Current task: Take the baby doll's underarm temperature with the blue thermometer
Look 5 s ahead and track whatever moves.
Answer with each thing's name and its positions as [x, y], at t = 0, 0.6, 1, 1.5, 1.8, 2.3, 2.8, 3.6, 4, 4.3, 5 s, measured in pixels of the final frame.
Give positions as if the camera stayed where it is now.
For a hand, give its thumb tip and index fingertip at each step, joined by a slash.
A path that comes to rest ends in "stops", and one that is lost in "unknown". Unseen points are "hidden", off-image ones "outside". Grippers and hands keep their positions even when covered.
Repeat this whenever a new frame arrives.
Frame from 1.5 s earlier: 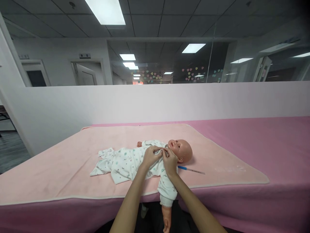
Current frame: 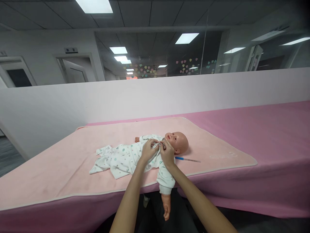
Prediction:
left hand: [159, 145]/[159, 143] [158, 145]/[160, 143] [159, 145]/[161, 144] [158, 145]/[162, 144] [158, 144]/[161, 144] [158, 144]/[160, 144] [157, 145]/[159, 142] [154, 149]/[153, 153] [149, 158]/[149, 160] [144, 158]/[144, 162] [120, 153]/[125, 159]

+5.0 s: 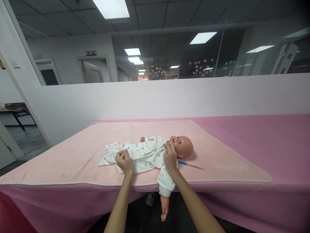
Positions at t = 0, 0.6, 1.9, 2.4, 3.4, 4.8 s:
left hand: [126, 151]/[130, 157] [154, 152]/[156, 151] [155, 154]/[156, 151] [154, 154]/[155, 152] [154, 154]/[155, 152] [154, 154]/[156, 155]
right hand: [168, 148]/[163, 145] [160, 151]/[156, 150] stops

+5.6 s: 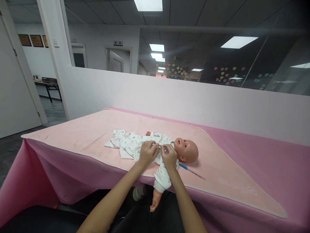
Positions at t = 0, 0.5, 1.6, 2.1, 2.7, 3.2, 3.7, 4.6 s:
left hand: [157, 148]/[158, 146] [157, 147]/[158, 147] [151, 149]/[151, 146] [148, 149]/[150, 147] [149, 150]/[150, 145] [147, 150]/[148, 145] [137, 149]/[139, 142] [143, 146]/[146, 144]
right hand: [163, 146]/[162, 147] [163, 147]/[162, 147] [165, 147]/[163, 147] [152, 148]/[148, 148] [152, 147]/[150, 147] [152, 148]/[149, 148] [153, 147]/[151, 147] [168, 156]/[165, 151]

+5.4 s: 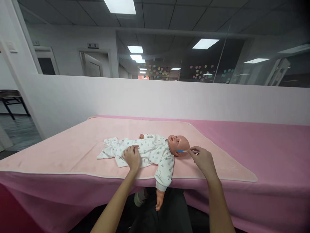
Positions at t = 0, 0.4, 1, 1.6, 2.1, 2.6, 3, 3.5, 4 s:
blue-tipped thermometer: [188, 151] [186, 158] [185, 157] [184, 156] [189, 140] [184, 145] [187, 145] [184, 144] [180, 143]
right hand: [190, 151]/[189, 154] [186, 149]/[187, 157] [186, 144]/[185, 154] [186, 149]/[183, 149] [188, 134]/[199, 141] [185, 133]/[200, 144] [181, 135]/[194, 144] [175, 138]/[189, 148] [174, 137]/[188, 148]

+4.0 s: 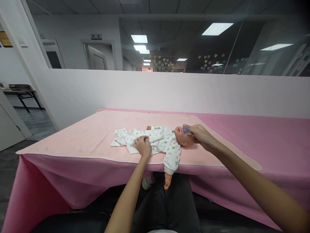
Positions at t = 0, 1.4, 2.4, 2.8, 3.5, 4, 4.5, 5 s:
blue-tipped thermometer: [189, 131] [176, 138] [177, 133] [177, 131] [176, 131] [184, 124] [176, 131] [190, 128]

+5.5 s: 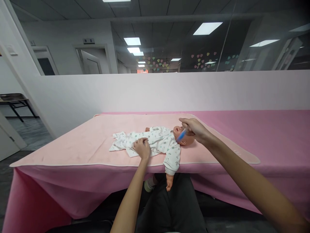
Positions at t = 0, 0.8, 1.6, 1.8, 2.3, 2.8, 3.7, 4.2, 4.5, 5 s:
blue-tipped thermometer: [185, 131] [173, 131] [176, 130] [177, 130] [183, 123] [175, 132] [172, 129] [171, 124] [180, 118] [175, 124]
right hand: [179, 119]/[191, 127] [177, 113]/[188, 122] [181, 114]/[192, 124] [182, 113]/[192, 124] [180, 113]/[189, 124] [178, 114]/[189, 124] [177, 111]/[185, 122] [179, 110]/[187, 121] [177, 110]/[187, 120] [180, 111]/[189, 122]

